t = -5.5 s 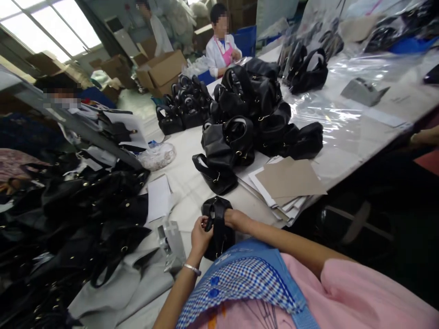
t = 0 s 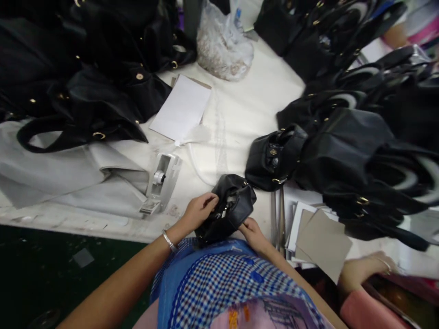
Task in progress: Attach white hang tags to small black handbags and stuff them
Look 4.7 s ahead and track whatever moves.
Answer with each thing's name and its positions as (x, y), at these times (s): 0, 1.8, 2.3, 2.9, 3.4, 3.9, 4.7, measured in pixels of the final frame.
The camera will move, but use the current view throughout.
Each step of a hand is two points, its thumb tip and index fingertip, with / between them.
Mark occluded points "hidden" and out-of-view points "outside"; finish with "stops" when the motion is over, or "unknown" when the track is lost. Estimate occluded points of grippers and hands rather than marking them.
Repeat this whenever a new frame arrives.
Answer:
small black handbag: (226, 208) (227, 211) (227, 209) (233, 216) (247, 250) (250, 251) (253, 288)
left hand: (219, 200)/(220, 203) (226, 209)/(220, 204) unknown
right hand: (235, 220)/(232, 233) (233, 222)/(232, 233) (245, 209)/(253, 201) (252, 225)/(259, 213) (279, 260)/(261, 233) (279, 267)/(275, 240) (287, 280)/(264, 239)

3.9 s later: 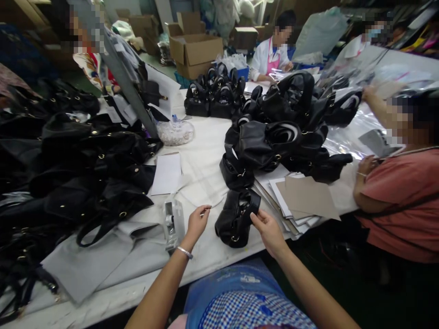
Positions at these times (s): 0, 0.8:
left hand: (210, 210)/(213, 208) (206, 221)/(209, 220)
right hand: (251, 214)/(248, 205) (237, 206)/(230, 202)

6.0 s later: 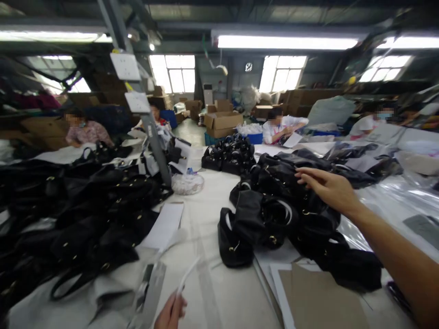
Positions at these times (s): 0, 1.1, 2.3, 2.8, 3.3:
right hand: (302, 178)/(294, 172) outside outside outside outside

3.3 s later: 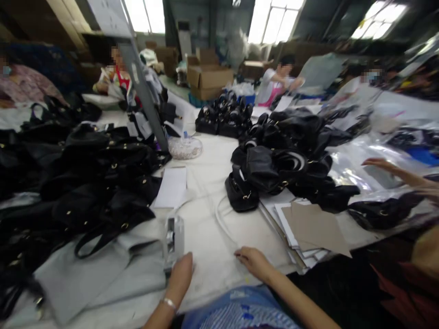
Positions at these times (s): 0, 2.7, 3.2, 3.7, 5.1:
small black handbag: (228, 125) (228, 125) (227, 120) (208, 144) (218, 242)
right hand: (240, 259)/(234, 257) (232, 115)/(240, 109) (235, 107)/(233, 104) (217, 110)/(207, 107) (220, 242)/(210, 247)

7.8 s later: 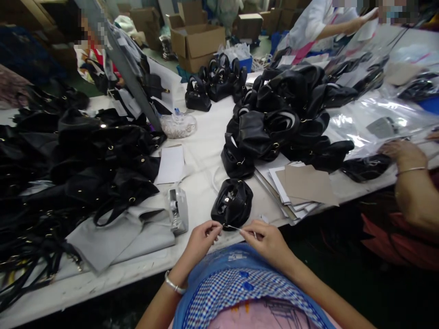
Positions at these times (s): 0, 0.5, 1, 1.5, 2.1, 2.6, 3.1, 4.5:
left hand: (223, 228)/(224, 230) (226, 230)/(226, 227) (228, 231)/(227, 221) (224, 224)/(225, 223) (228, 227)/(228, 219) (225, 225)/(227, 219) (225, 225)/(227, 222) (219, 222)/(220, 220)
right hand: (243, 232)/(241, 236) (238, 236)/(236, 237) (233, 228)/(231, 228) (227, 225)/(225, 226) (230, 223)/(232, 232) (230, 221)/(234, 232) (228, 220)/(232, 232) (222, 232)/(223, 231)

